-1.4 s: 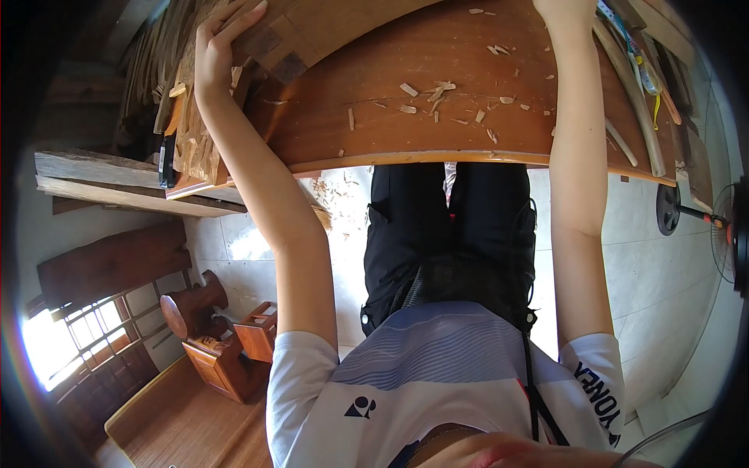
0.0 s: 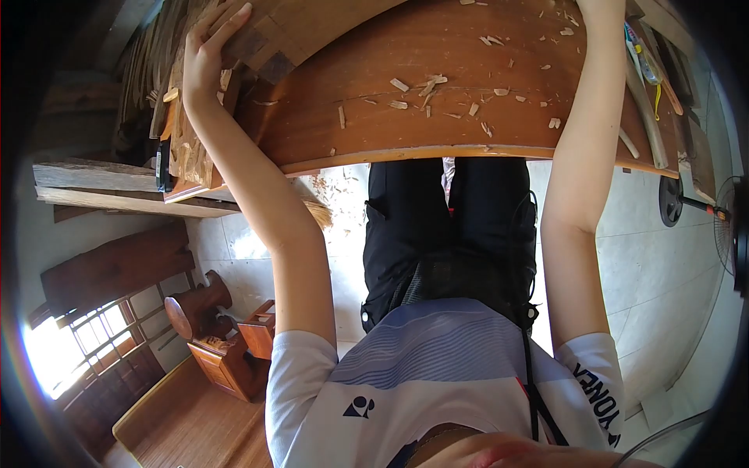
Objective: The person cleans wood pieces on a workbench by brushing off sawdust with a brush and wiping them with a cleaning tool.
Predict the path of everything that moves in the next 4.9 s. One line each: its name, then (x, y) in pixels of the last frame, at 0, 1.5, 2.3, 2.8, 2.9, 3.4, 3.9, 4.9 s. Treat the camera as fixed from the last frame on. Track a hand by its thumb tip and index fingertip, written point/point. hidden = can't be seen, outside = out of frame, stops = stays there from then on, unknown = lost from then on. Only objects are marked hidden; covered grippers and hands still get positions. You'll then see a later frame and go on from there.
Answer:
long wooden board: (339, 12) (335, 10) (304, 22) (339, 9) (337, 9) (355, 8) (353, 6) (348, 7)
orange-handled paintbrush: hidden (418, 2) (357, 9) hidden hidden hidden hidden hidden

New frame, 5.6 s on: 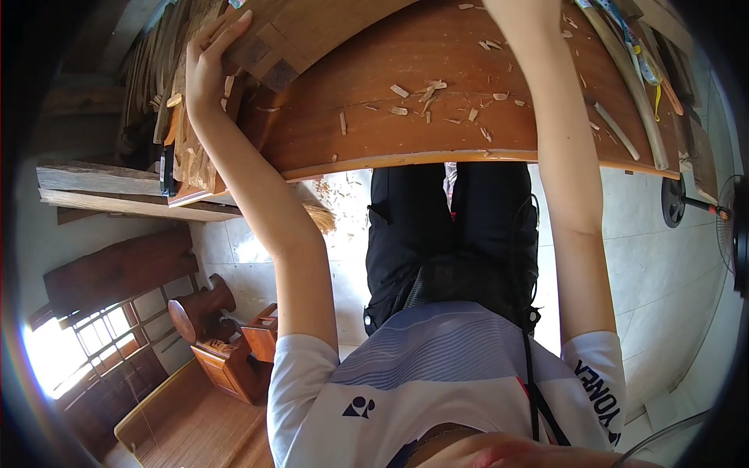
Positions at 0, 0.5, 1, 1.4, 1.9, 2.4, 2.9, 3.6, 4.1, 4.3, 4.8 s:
long wooden board: (345, 16) (337, 22) (340, 17) (341, 14) (360, 5) (370, 8) (385, 11) (401, 19) (407, 23) stops
orange-handled paintbrush: hidden (354, 8) (392, 5) (420, 4) hidden hidden hidden hidden hidden hidden hidden
left hand: (237, 20)/(240, 16) (237, 19)/(241, 14) (245, 19)/(243, 14) (255, 11)/(242, 6) (256, 39)/(251, 20) (274, 98)/(289, 21) (275, 112)/(278, 17) (276, 60)/(291, 14) (295, 75)/(303, 18) (296, 74)/(305, 24) outside

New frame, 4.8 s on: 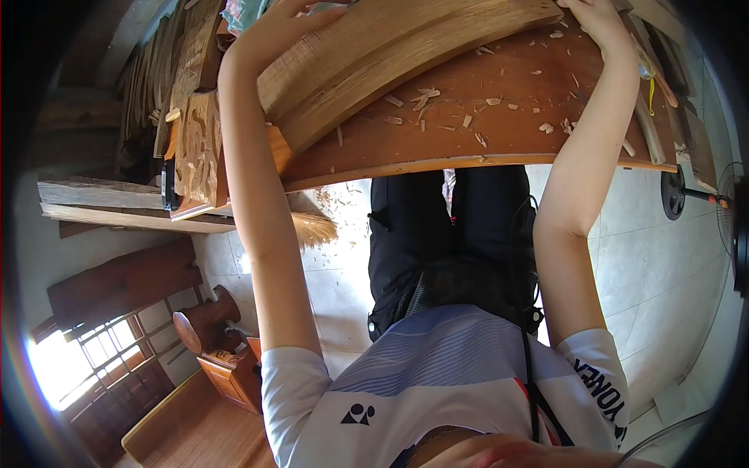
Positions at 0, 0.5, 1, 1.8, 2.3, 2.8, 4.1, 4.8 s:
long wooden board: (404, 35) (406, 42) (400, 43) (400, 43) (400, 43) (400, 43) (400, 43) (384, 59)
light blue floral cloth: (245, 12) (261, 23) (274, 33) (301, 41) (378, 23) (389, 29) hidden (334, 29)
left hand: (332, 10)/(337, 3) outside outside/(240, 7) outside outside (371, 6)/outside outside (304, 48)/(306, 37)
right hand: outside/(568, 5) outside/(573, 0) outside outside outside outside outside (360, 18)/(328, 1)

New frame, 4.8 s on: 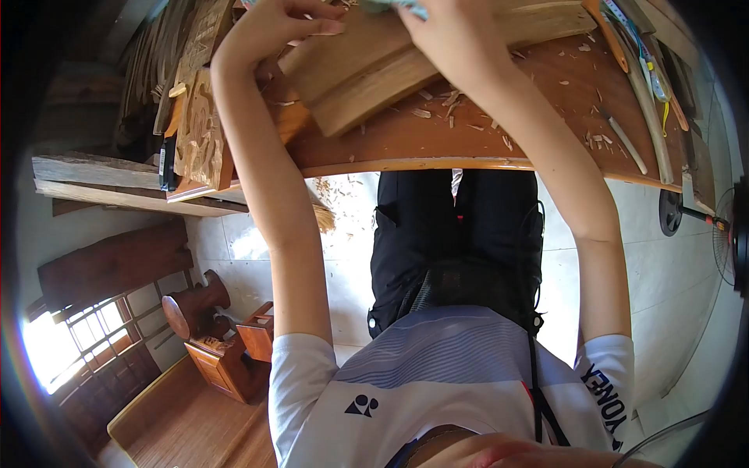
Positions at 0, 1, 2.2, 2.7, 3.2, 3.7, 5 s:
long wooden board: (415, 49) (433, 35) (442, 41) (463, 30) (475, 26) (452, 27) hidden
light blue floral cloth: (396, 6) (298, 73) (384, 5) (343, 7) (360, 3) hidden outside
left hand: (330, 28)/(332, 18) (300, 10)/(304, 16) (370, 131)/(312, 36) (353, 104)/(311, 17) (351, 104)/(311, 18) (357, 100)/(305, 16) unknown
right hand: (401, 3)/outside (313, 110)/(308, 69) (373, 29)/outside (340, 32)/outside (355, 28)/outside (386, 6)/outside outside

